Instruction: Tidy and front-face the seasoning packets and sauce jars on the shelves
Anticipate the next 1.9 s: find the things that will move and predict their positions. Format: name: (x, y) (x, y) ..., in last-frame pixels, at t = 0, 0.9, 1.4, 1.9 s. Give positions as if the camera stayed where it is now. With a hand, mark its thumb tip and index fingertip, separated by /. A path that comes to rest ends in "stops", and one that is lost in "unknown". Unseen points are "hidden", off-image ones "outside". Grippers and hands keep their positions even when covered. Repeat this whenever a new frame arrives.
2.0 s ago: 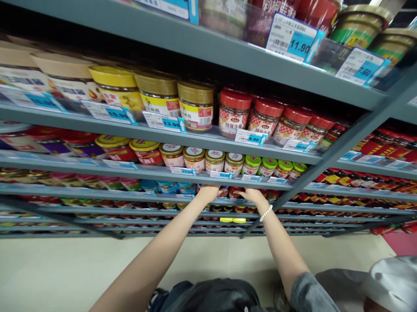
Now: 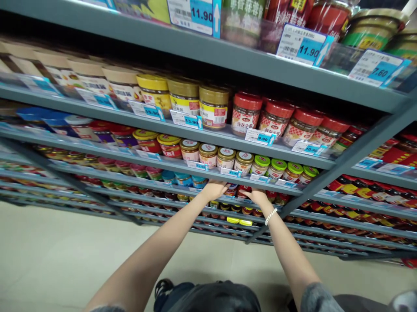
small dark jar with purple label: (231, 190) (213, 185) stops
light blue sauce tub: (198, 182) (198, 182) (197, 182) (177, 181)
left hand: (228, 186)/(228, 180) (201, 185)/(199, 175) (166, 178)/(169, 170) (168, 180)/(172, 166)
right hand: (240, 191)/(247, 180) (218, 187)/(225, 180) (193, 181)/(202, 171) (173, 176)/(188, 168)

